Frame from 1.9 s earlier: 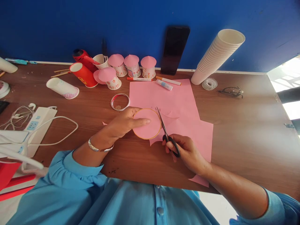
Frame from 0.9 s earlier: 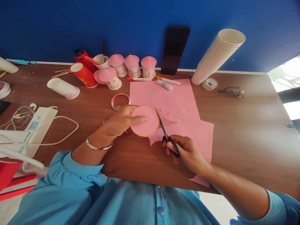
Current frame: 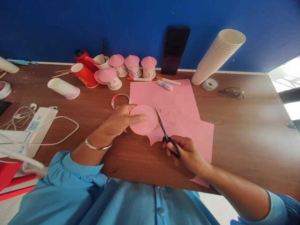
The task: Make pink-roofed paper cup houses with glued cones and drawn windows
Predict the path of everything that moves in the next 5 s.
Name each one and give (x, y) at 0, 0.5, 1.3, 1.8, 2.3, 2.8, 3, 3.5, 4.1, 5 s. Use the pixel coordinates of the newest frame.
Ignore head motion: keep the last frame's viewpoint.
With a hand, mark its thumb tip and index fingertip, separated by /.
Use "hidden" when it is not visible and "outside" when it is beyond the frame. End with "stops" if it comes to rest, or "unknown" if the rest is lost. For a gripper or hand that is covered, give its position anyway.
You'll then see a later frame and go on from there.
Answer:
pink paper circle: (143, 120) (143, 119) (143, 123) (141, 124) (141, 124) (140, 124) (139, 124) (139, 124) (147, 116) (145, 107)
black-handled scissors: (165, 133) (166, 134) (164, 135) (164, 135) (164, 136) (164, 137) (164, 137) (164, 138) (169, 128) (170, 128)
left hand: (151, 118)/(152, 114) (150, 116)/(150, 115) (151, 122)/(152, 119) (150, 123)/(150, 122) (150, 123)/(149, 124) (148, 124)/(148, 124) (148, 124)/(147, 124) (148, 124)/(148, 124) (153, 119)/(151, 114) (150, 105)/(148, 112)
right hand: (165, 141)/(168, 153) (165, 141)/(167, 152) (162, 143)/(166, 153) (163, 143)/(168, 154) (164, 143)/(167, 154) (164, 143)/(167, 154) (164, 143)/(168, 155) (163, 145)/(169, 156) (168, 137)/(169, 146) (169, 135)/(169, 144)

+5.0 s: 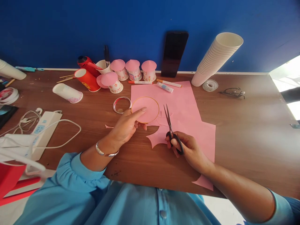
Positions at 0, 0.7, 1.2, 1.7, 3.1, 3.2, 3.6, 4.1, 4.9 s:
pink paper circle: (145, 110) (145, 108) (140, 101) (143, 103) (144, 111) (145, 112) (148, 120) (151, 127) (151, 129)
black-handled scissors: (171, 129) (170, 130) (167, 134) (158, 149) (163, 157) (171, 150) (181, 129) (171, 133) (171, 133)
left hand: (151, 108)/(148, 114) (139, 99)/(146, 104) (143, 105)/(140, 101) (143, 102)/(140, 103) (146, 109)/(144, 111) (147, 109)/(145, 111) (152, 113)/(151, 116) (156, 120)/(156, 122) (156, 121)/(155, 125)
right hand: (170, 137)/(170, 146) (169, 137)/(170, 146) (165, 142)/(169, 149) (168, 151)/(167, 150) (175, 152)/(162, 148) (178, 151)/(165, 144) (178, 141)/(171, 131) (168, 146)/(162, 138) (169, 146)/(161, 137)

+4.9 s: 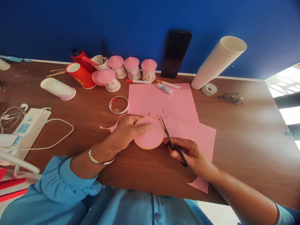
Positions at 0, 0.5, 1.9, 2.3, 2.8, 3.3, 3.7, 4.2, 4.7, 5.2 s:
pink paper circle: (149, 133) (149, 133) (150, 133) (149, 133) (148, 133) (146, 134) (145, 134) (143, 135) (145, 129) (149, 133)
left hand: (155, 125)/(153, 129) (156, 125)/(155, 129) (157, 125)/(157, 130) (155, 125)/(155, 128) (155, 124)/(154, 128) (155, 124)/(152, 131) (153, 125)/(150, 133) (152, 126)/(149, 136) (152, 119)/(150, 125) (155, 124)/(150, 129)
right hand: (167, 152)/(159, 142) (168, 152)/(159, 143) (169, 150)/(160, 146) (169, 150)/(160, 146) (168, 152)/(159, 147) (168, 154)/(159, 149) (168, 155)/(160, 151) (167, 157)/(159, 152) (170, 153)/(162, 146) (170, 150)/(161, 145)

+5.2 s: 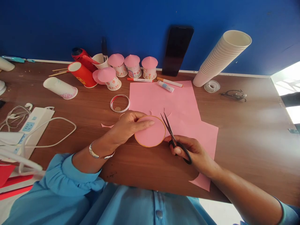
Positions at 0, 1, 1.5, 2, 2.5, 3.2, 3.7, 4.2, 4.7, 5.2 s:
pink paper circle: (150, 131) (141, 100) (144, 103) (135, 97) (134, 96) (140, 99) (147, 104) (152, 113) (150, 103) (149, 102)
black-handled scissors: (172, 135) (169, 137) (184, 133) (161, 153) (159, 153) (159, 153) (159, 153) (159, 153) (159, 153) (160, 156)
pink sheet with scalloped cutouts: (190, 139) (190, 139) (190, 139) (190, 139) (190, 139) (181, 132) (184, 128) stops
pointed pink paper scrap: hidden (159, 119) (159, 119) (159, 119) (153, 119) (209, 95) stops
left hand: (156, 122)/(152, 127) (137, 98)/(133, 102) (141, 101)/(134, 103) (131, 95)/(126, 99) (131, 94)/(127, 98) (136, 98)/(134, 100) (146, 107)/(141, 103) (147, 111)/(143, 110) (141, 105)/(149, 106) (145, 103)/(140, 92)
right hand: (171, 148)/(163, 143) (173, 143)/(171, 136) (192, 138)/(186, 131) (168, 155)/(163, 143) (155, 125)/(158, 119) (181, 121)/(180, 115) (191, 120)/(181, 117) (168, 108)/(163, 109) (165, 154)/(161, 150) (175, 162)/(163, 152)

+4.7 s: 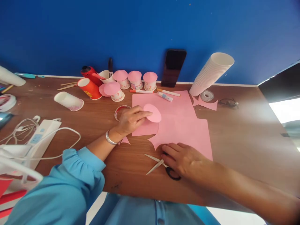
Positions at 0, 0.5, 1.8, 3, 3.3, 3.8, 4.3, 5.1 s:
black-handled scissors: (162, 161) (164, 163) (164, 132) (173, 128) stops
left hand: (144, 115)/(152, 115) (147, 113)/(142, 102) (156, 111)/(150, 106) (157, 112)/(152, 107) (158, 113)/(153, 107) stops
right hand: (169, 162)/(165, 158) (179, 169)/(167, 159) (170, 144)/(163, 134) (174, 138)/(168, 129) stops

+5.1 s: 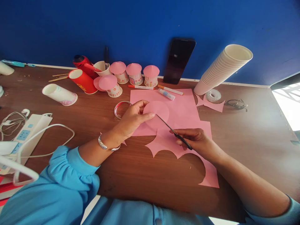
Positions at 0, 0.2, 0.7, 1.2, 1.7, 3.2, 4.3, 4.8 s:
pink paper circle: (156, 115) (156, 115) (156, 114) (151, 105) (154, 110) (155, 120) (156, 122) (154, 125)
black-handled scissors: (173, 131) (173, 131) (173, 131) (162, 143) (156, 168) stops
white and blue glue tube: (166, 94) (166, 94) (166, 94) (166, 94) (166, 94) (166, 94) (168, 95) (164, 112)
left hand: (157, 114)/(154, 108) (157, 115)/(154, 108) (157, 113)/(154, 107) (153, 107)/(148, 99) (155, 111)/(151, 103) (154, 112)/(149, 104) (153, 119)/(157, 114) (157, 120)/(160, 113)
right hand: (174, 140)/(169, 132) (174, 140)/(169, 131) (174, 141)/(169, 132) (173, 147)/(170, 145) (163, 174)/(154, 161) (163, 119)/(162, 110) (169, 99)/(165, 97) (168, 112)/(164, 112)

